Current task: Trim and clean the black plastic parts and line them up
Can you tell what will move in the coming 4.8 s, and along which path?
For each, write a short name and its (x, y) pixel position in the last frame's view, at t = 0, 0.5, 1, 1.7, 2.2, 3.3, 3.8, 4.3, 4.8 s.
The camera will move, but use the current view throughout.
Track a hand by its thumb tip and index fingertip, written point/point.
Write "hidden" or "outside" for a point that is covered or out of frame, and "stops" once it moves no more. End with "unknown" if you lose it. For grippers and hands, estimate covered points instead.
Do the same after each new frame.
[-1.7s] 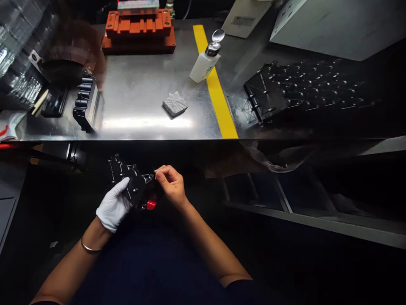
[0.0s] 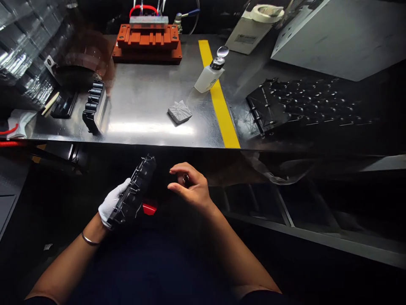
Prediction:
black plastic part: (134, 191) (124, 175) (133, 182) (129, 183) (132, 186) (124, 176) (126, 180) stops
thin trimming knife: (185, 178) (167, 181) (168, 182) (162, 194) (172, 175) (153, 177) (155, 179) stops
left hand: (133, 182)/(142, 188) (133, 179)/(132, 169) (131, 180)/(137, 170) (133, 189)/(137, 178) (130, 185)/(135, 177) (124, 179)/(129, 166) (121, 179)/(124, 170) (124, 179)/(132, 169) (125, 181)/(133, 170)
right hand: (164, 187)/(167, 174) (155, 181)/(153, 172) (156, 177)/(154, 181) (148, 202)/(161, 197) (156, 179)/(159, 182) (145, 172)/(142, 180) (149, 178)/(143, 180) (150, 182)/(143, 182) (150, 181)/(145, 184)

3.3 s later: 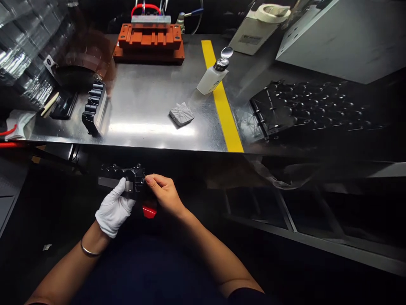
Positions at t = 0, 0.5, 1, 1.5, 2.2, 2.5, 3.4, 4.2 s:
black plastic part: (124, 180) (126, 184) (127, 185) (126, 185) (119, 194) (107, 183) (118, 185) (128, 186)
thin trimming knife: (154, 182) (156, 185) (157, 187) (157, 187) (158, 172) (154, 191) (163, 177) (178, 201)
left hand: (123, 183)/(129, 169) (121, 183)/(124, 174) (123, 184)/(132, 173) (124, 185)/(133, 174) (121, 189)/(121, 182) (126, 187)/(120, 175) (129, 187)/(128, 182) (135, 190)/(138, 185)
right hand: (146, 177)/(142, 185) (150, 183)/(144, 185) (150, 188)/(143, 187) (151, 187)/(145, 189) (153, 167)/(147, 174) (147, 189)/(143, 196) (154, 178)/(154, 175) (155, 213)/(164, 218)

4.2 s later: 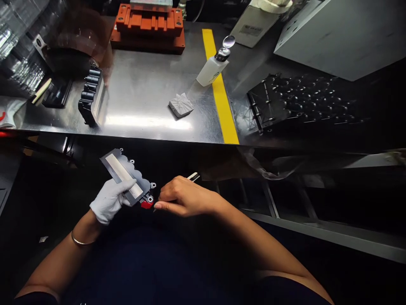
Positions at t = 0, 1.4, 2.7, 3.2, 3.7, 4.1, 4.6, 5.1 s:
black plastic part: (128, 176) (131, 177) (136, 192) (141, 206) (141, 207) (141, 201) stops
thin trimming knife: (177, 190) (178, 175) (164, 178) (163, 193) (162, 194) (162, 186) (162, 190) (165, 190)
left hand: (135, 179)/(138, 175) (135, 178)/(139, 177) (132, 172)/(127, 185) (140, 183)/(129, 194) (141, 185)/(130, 196) (138, 183)/(129, 193) (139, 183)/(131, 193) (139, 180)/(130, 191)
right hand: (155, 201)/(163, 206) (150, 202)/(162, 186) (151, 178)/(146, 174) (158, 192)/(145, 185) (156, 194)/(145, 190) (158, 184)/(157, 194) (155, 187)/(154, 199) (160, 190)/(158, 201)

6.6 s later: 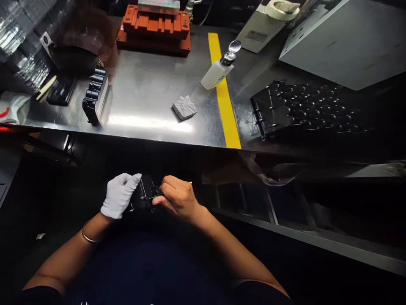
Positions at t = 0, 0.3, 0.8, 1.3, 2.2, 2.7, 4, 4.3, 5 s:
black plastic part: (142, 196) (142, 190) (138, 195) (141, 195) (147, 194) (148, 193) (137, 96) (118, 93) (105, 91)
black plastic part: (270, 111) (270, 111) (270, 111) (270, 111) (270, 111) (270, 111) (270, 111) (278, 104) (155, 136)
thin trimming knife: (172, 190) (168, 196) (178, 183) (177, 182) (172, 195) (178, 195) (189, 145) (190, 145) (194, 145)
left hand: (141, 173)/(128, 190) (138, 169)/(131, 186) (140, 170)/(141, 184) unknown
right hand: (153, 200)/(166, 200) (160, 196)/(163, 203) (161, 178)/(160, 183) (159, 178)/(160, 184) (163, 198)/(171, 211) (153, 215)/(170, 209) (188, 112)/(187, 115) (307, 103)/(322, 97) (178, 139)/(176, 128)

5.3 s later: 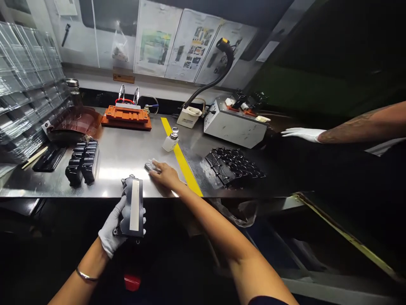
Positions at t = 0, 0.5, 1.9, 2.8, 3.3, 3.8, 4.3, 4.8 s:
thin trimming knife: hidden hidden hidden (153, 190) (158, 187) (159, 197) (163, 193) (161, 198)
folded grey cloth: (152, 167) hidden (134, 182) (155, 171) stops
left hand: (129, 197)/(142, 205) (122, 194)/(140, 206) (116, 192)/(136, 199) (130, 207)/(123, 195) (130, 205)/(124, 194) stops

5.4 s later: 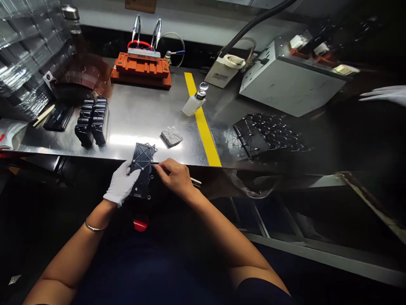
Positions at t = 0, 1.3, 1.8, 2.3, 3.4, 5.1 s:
black plastic part: (141, 170) hidden (125, 198) (124, 189) (106, 189) (79, 170)
thin trimming knife: (176, 174) (161, 199) (153, 198) (170, 190) (148, 191) (149, 197)
right hand: (156, 165)/(158, 170) (155, 201)/(151, 190) (147, 199)/(144, 193) (152, 195)/(152, 177) (143, 190)/(137, 185) (146, 196)/(142, 194)

